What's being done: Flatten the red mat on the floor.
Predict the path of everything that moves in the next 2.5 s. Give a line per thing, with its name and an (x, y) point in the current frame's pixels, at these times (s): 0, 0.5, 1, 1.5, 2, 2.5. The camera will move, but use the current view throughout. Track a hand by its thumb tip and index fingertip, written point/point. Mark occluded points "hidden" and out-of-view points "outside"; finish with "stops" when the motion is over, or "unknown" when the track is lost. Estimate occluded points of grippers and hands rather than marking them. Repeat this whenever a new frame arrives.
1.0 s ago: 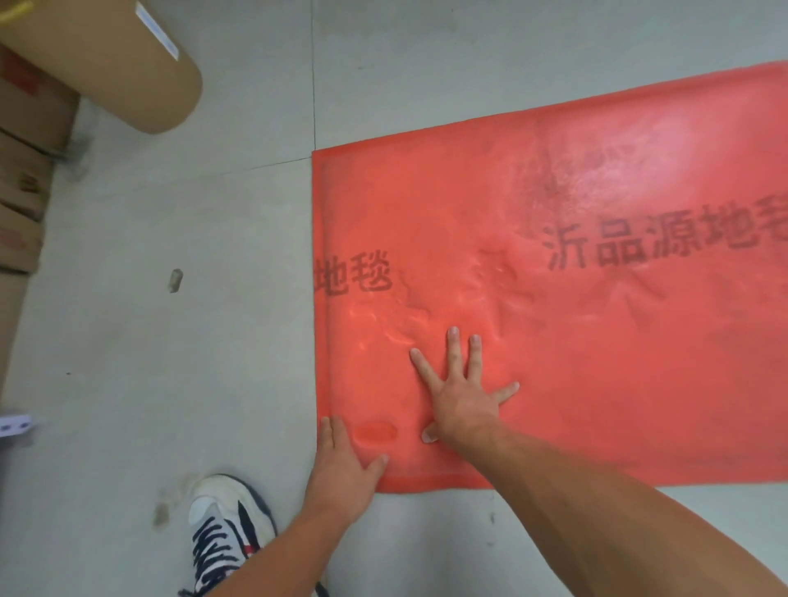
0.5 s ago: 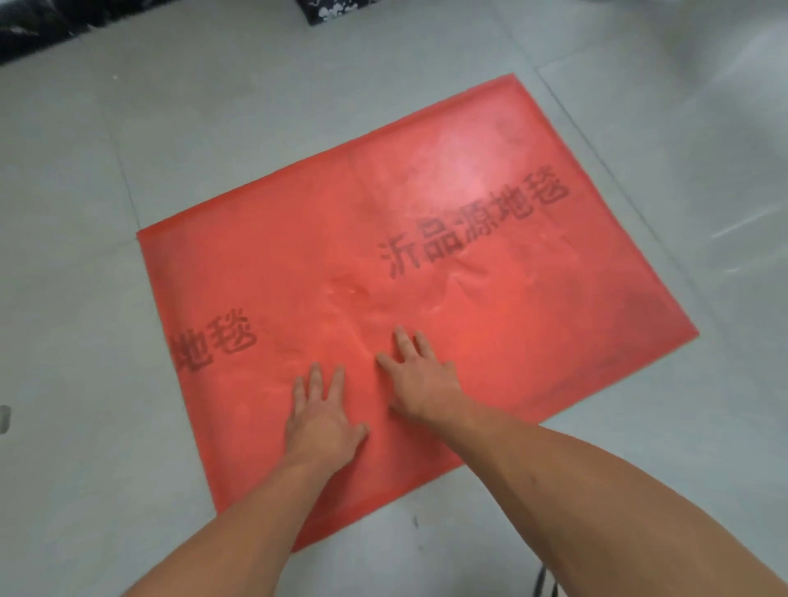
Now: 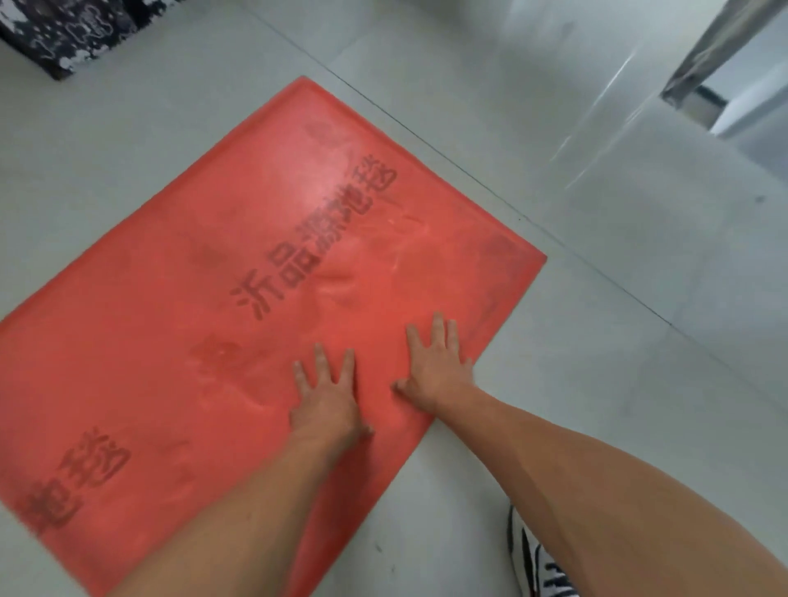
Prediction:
left hand: (376, 428)/(347, 345) (375, 425)/(349, 344) (354, 351)/(317, 285) (353, 352)/(316, 284) (349, 354)/(322, 289) (350, 355)/(320, 291)
right hand: (393, 382)/(412, 319) (405, 356)/(433, 298) (408, 328)/(439, 287) (400, 271)/(425, 208) (362, 232)/(381, 164) (339, 206)/(350, 136)

